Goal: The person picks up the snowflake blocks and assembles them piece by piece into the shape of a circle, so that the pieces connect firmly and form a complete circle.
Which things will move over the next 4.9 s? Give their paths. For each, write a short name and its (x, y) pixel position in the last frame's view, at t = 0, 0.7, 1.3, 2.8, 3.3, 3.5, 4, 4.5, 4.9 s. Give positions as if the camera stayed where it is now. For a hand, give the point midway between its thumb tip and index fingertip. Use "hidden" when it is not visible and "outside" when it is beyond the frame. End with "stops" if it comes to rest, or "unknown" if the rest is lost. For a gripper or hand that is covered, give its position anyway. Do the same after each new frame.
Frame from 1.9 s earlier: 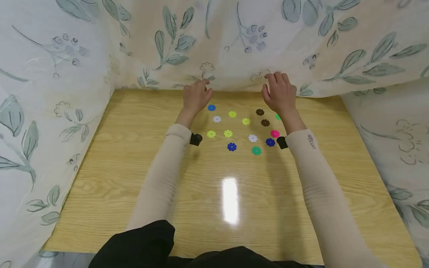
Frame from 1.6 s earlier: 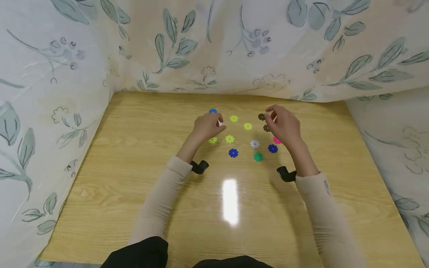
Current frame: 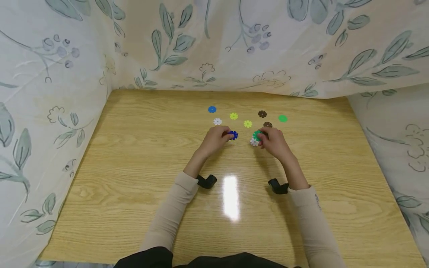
dark blue snowflake block: (233, 136) (236, 121) (233, 122) (222, 123) stops
teal green snowflake block: (257, 136) (244, 123) (240, 124) (230, 121) (228, 119) (228, 117) stops
white snowflake block: (255, 141) (255, 141) (255, 141) (252, 139) (249, 128) (244, 117) (239, 114) stops
left hand: (234, 138) (238, 123) (235, 124) (232, 121) (230, 119) (231, 116) (233, 115) stops
right hand: (258, 135) (247, 120) (241, 121) (254, 139) (251, 127) (246, 117) (241, 115) stops

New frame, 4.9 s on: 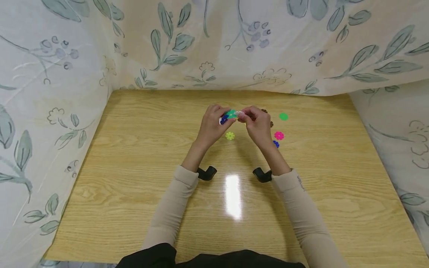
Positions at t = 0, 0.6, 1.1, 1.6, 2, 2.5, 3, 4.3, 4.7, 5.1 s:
teal green snowflake block: (231, 115) (226, 116) (221, 117) (219, 117) (220, 119) (223, 119) (220, 122) (218, 124) (214, 122) (212, 121)
white snowflake block: (239, 114) (236, 116) (231, 116) (230, 115) (231, 117) (233, 119) (230, 120) (223, 121) (217, 118) (215, 118)
dark blue snowflake block: (276, 144) (276, 144) (273, 144) (268, 145) (249, 125) (242, 119) (237, 121) (231, 120) (225, 117) (223, 117)
left hand: (235, 114) (236, 116) (231, 116) (229, 116) (232, 117) (235, 119) (233, 120) (234, 121) (228, 118) (226, 117)
right hand: (241, 114) (239, 116) (276, 144) (272, 146) (254, 124) (246, 118) (241, 120) (235, 119) (236, 132) (232, 136)

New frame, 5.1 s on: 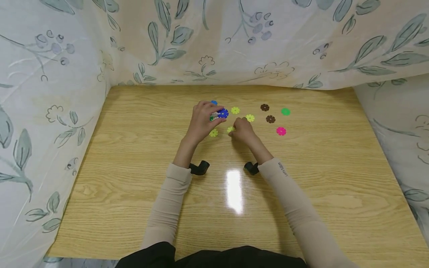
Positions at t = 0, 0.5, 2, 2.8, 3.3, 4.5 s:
dark blue snowflake block: (223, 114) (221, 112) (224, 110) (216, 112) (209, 110) (205, 107)
yellow snowflake block: (231, 130) (235, 115) (231, 111) (225, 111) (221, 110) (217, 108)
yellow snowflake block: (214, 133) (214, 133) (214, 133) (214, 133) (214, 133) (233, 108)
left hand: (226, 114) (225, 112) (229, 111) (227, 112) (220, 109) (216, 107)
right hand: (233, 132) (236, 116) (234, 112) (227, 112) (220, 125) (234, 106)

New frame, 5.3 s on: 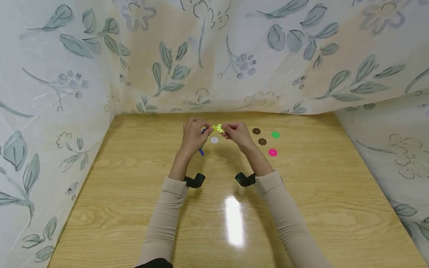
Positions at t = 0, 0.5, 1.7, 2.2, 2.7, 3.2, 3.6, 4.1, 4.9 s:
dark blue snowflake block: (202, 152) (203, 154) (199, 158) (200, 159) (201, 156) (203, 156) (203, 156) (209, 156) (212, 161)
teal green snowflake block: hidden hidden (196, 153) (196, 154) (198, 152) (199, 151) (199, 152) (202, 152) (205, 159)
dark blue snowflake block: (203, 131) (205, 131) hidden hidden hidden hidden hidden hidden (203, 146)
yellow snowflake block: (212, 128) (213, 130) (206, 133) (205, 133) (206, 130) (206, 129) (206, 129) (208, 131) hidden
yellow snowflake block: (219, 128) (218, 130) (211, 131) (210, 132) (211, 128) (212, 127) (211, 127) (213, 127) hidden
white snowflake block: (214, 140) (214, 140) (214, 140) (214, 139) (222, 128) (219, 127) (219, 126) (220, 125) (214, 128)
right hand: (223, 127) (222, 128) (217, 139) (216, 141) (222, 130) (218, 129) (219, 128) (221, 128) (240, 134)

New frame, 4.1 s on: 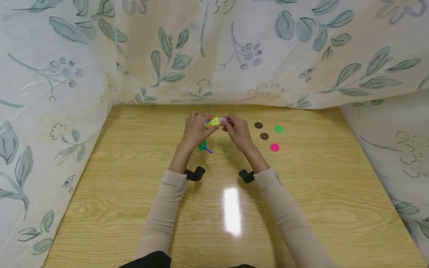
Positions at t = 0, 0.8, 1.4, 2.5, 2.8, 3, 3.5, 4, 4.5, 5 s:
dark blue snowflake block: (210, 151) (213, 156) (214, 156) (215, 157) (213, 158) (213, 158) (215, 159) (211, 162) stops
teal green snowflake block: (202, 147) (206, 154) (207, 154) (207, 154) (206, 153) (206, 154) (207, 156) (204, 160) stops
white snowflake block: hidden (203, 147) (204, 146) (204, 147) (204, 148) (204, 148) (204, 149) (200, 153) stops
dark blue snowflake block: hidden (204, 141) (205, 141) (206, 141) (205, 142) (204, 142) (203, 143) (198, 147) stops
white snowflake block: (223, 120) (216, 123) (218, 123) (217, 124) (218, 125) (218, 124) (216, 124) (210, 126) stops
yellow snowflake block: (245, 136) (245, 136) (244, 134) (225, 125) (224, 125) (224, 126) (223, 125) (218, 126) stops
right hand: (223, 122) (243, 128) (245, 135) (227, 122) (227, 123) (225, 123) (224, 122) (229, 121) (231, 129) (234, 131)

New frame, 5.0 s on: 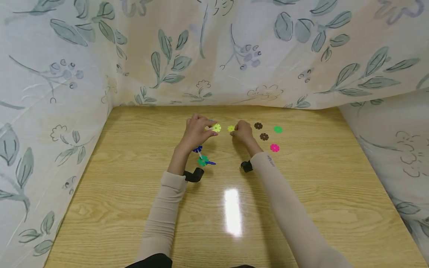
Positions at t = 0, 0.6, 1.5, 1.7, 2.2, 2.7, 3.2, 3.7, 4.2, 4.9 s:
yellow snowflake block: (231, 129) (232, 129) (222, 124) (222, 123) (221, 123) (221, 123) (223, 122) (221, 121) (218, 122) (211, 125)
left hand: (219, 128) (216, 128) (217, 126) (217, 126) (218, 127) (217, 126) (214, 122) (216, 121) (216, 122) (211, 125)
right hand: (234, 131) (232, 130) (224, 123) (224, 122) (223, 123) (223, 123) (226, 121) (223, 122) (221, 122) (218, 123)

